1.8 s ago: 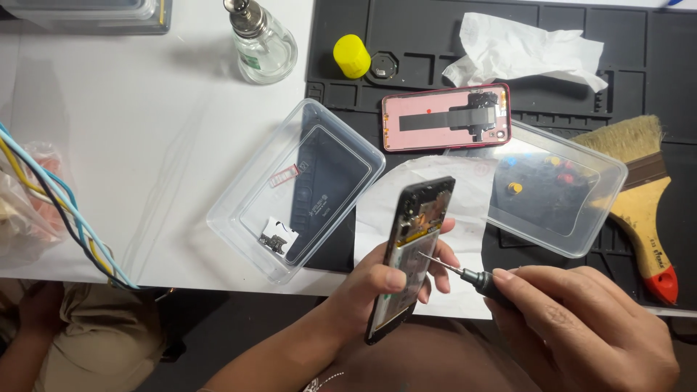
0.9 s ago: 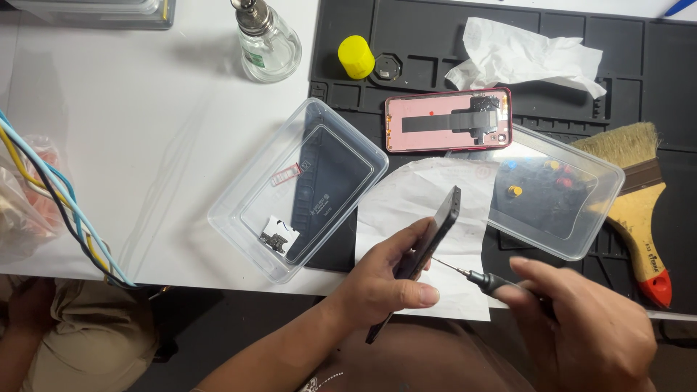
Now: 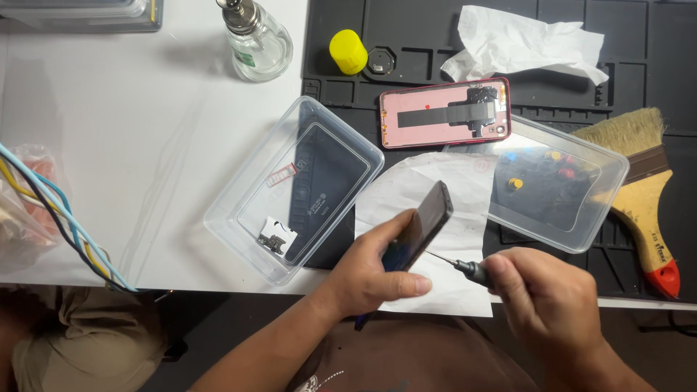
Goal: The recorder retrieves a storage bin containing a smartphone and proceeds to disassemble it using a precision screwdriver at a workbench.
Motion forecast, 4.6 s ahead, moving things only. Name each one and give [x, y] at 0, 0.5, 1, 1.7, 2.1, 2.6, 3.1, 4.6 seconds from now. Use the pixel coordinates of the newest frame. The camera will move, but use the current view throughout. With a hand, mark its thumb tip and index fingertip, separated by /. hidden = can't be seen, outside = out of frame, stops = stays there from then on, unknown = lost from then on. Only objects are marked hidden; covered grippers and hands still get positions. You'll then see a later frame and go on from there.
opened smartphone with exposed battery: [407, 253] [403, 253] [403, 255] [405, 266] [397, 266] [378, 262] [387, 264] [300, 247]
precision screwdriver: [479, 272] [468, 273] [468, 275] [463, 278] [491, 280] [483, 272] [470, 266] [397, 233]
left hand: [423, 285]/[429, 219] [420, 286]/[427, 223] [421, 286]/[428, 228] [403, 284]/[437, 242] [364, 253]/[447, 259] [377, 257]/[405, 230] [381, 268]/[410, 230] [272, 264]/[350, 209]
right hand: [481, 271]/[493, 264] [472, 277]/[481, 271] [465, 284]/[479, 272] [466, 290]/[473, 271] [493, 293]/[505, 272] [476, 276]/[489, 266] [467, 274]/[480, 259] [396, 246]/[408, 225]

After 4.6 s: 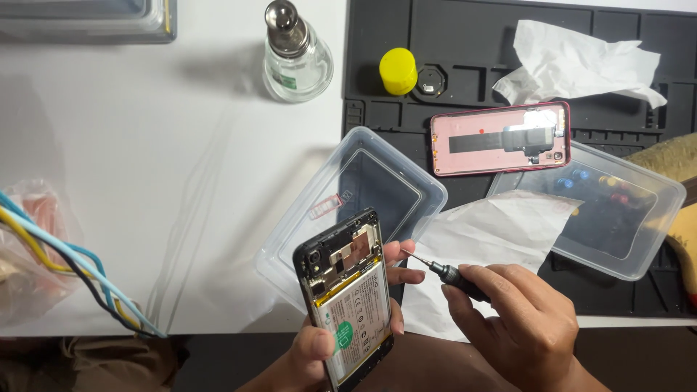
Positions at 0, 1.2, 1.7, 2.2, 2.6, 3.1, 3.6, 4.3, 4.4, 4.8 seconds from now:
opened smartphone with exposed battery: [346, 302] [346, 278] [332, 250] [344, 257] [340, 232] [335, 256] [333, 260] [340, 263] stops
precision screwdriver: [450, 274] [470, 255] [493, 100] [485, 108] [460, 198] [447, 237] [442, 240] [444, 244] [444, 245] [447, 249]
left hand: [325, 339]/[394, 244] [328, 307]/[386, 219] [315, 267]/[366, 214] [322, 236]/[379, 227] [315, 249]/[379, 197] [305, 283]/[381, 212] [300, 278]/[383, 214] [316, 290]/[386, 218] stops
right hand: [447, 288]/[465, 267] [463, 259]/[480, 242] [485, 105]/[497, 94] [478, 115]/[491, 101] [454, 200]/[476, 180] [440, 241]/[457, 220] [442, 242]/[455, 226] [451, 258]/[456, 241] [452, 257]/[458, 240] [452, 264]/[460, 243]

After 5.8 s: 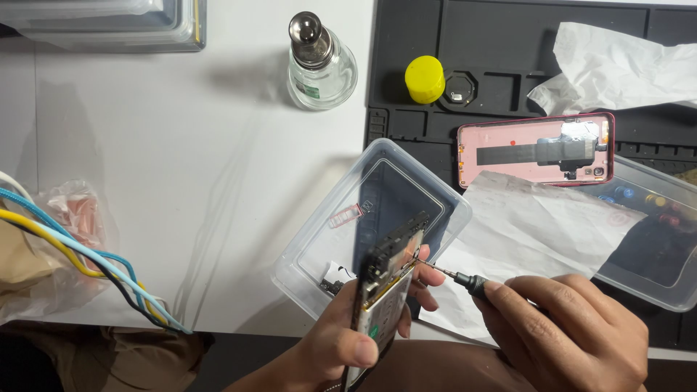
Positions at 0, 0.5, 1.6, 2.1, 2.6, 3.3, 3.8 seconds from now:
opened smartphone with exposed battery: [383, 302] [389, 304] [434, 332] [449, 341] [454, 353] [312, 345] [326, 249]
precision screwdriver: [477, 285] [478, 287] [485, 303] [501, 314] [506, 316] [537, 146] [436, 38]
left hand: [364, 343]/[422, 249] [390, 358]/[424, 258] [450, 352]/[435, 267] [464, 354]/[441, 276] [478, 367]/[438, 286] [297, 359]/[335, 263] [330, 269]/[343, 189]
right hand: [481, 306]/[489, 281] [485, 298]/[494, 279] [492, 309]/[495, 302] [510, 323]/[513, 314] [513, 315]/[515, 323] [530, 164]/[545, 163] [408, 85]/[413, 10]

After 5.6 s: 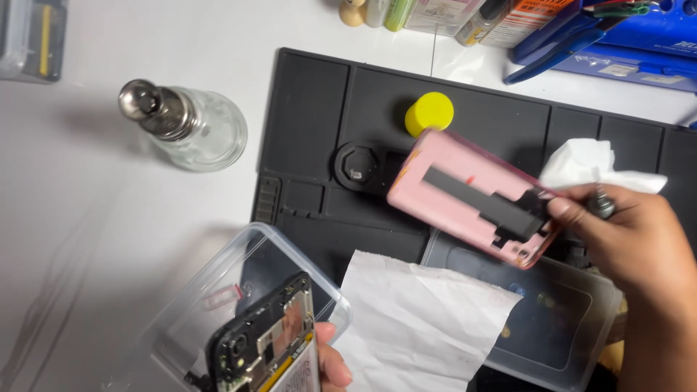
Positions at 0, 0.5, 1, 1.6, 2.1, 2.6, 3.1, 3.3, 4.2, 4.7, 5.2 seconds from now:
precision screwdriver: [601, 204] [612, 295] [545, 323] [456, 360] outside [444, 374] [427, 358] stops
pink phone back cover: [476, 199] [425, 216] stops
crumpled white tissue: [594, 167] [618, 181] [618, 181] [618, 181] hidden hidden hidden hidden hidden hidden hidden
clear plastic lid: [525, 308] [539, 337] [677, 243] outside outside outside hidden hidden hidden hidden hidden
white paper sheet: [419, 332] [419, 332] [419, 332] [373, 366] [540, 212] [562, 188] stops
small black phone part with white label: [199, 376] [199, 376] [199, 376] [199, 376] [199, 376] [199, 376] [199, 376] outside outside stops
right hand: [546, 214]/[542, 206] [576, 309]/[583, 289] outside [443, 357]/[449, 307] outside [441, 383]/[450, 343] outside outside outside outside outside

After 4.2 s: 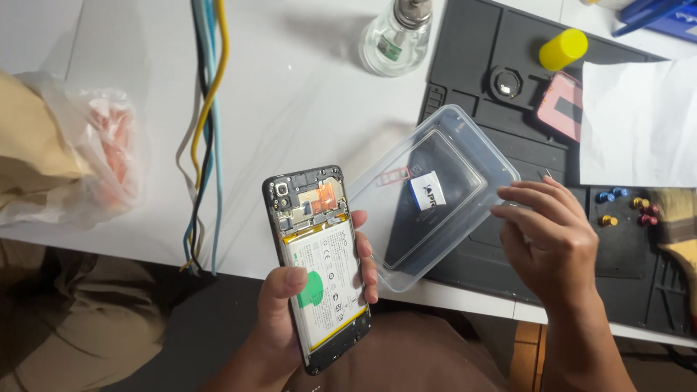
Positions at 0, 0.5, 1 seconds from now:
opened smartphone with exposed battery: [318, 268] [326, 261] [400, 267]
left hand: [297, 273]/[362, 216] [301, 262]/[371, 212] [385, 271]/[396, 252]
right hand: [508, 213]/[496, 208] [489, 232]/[487, 223] [435, 284]/[417, 262]

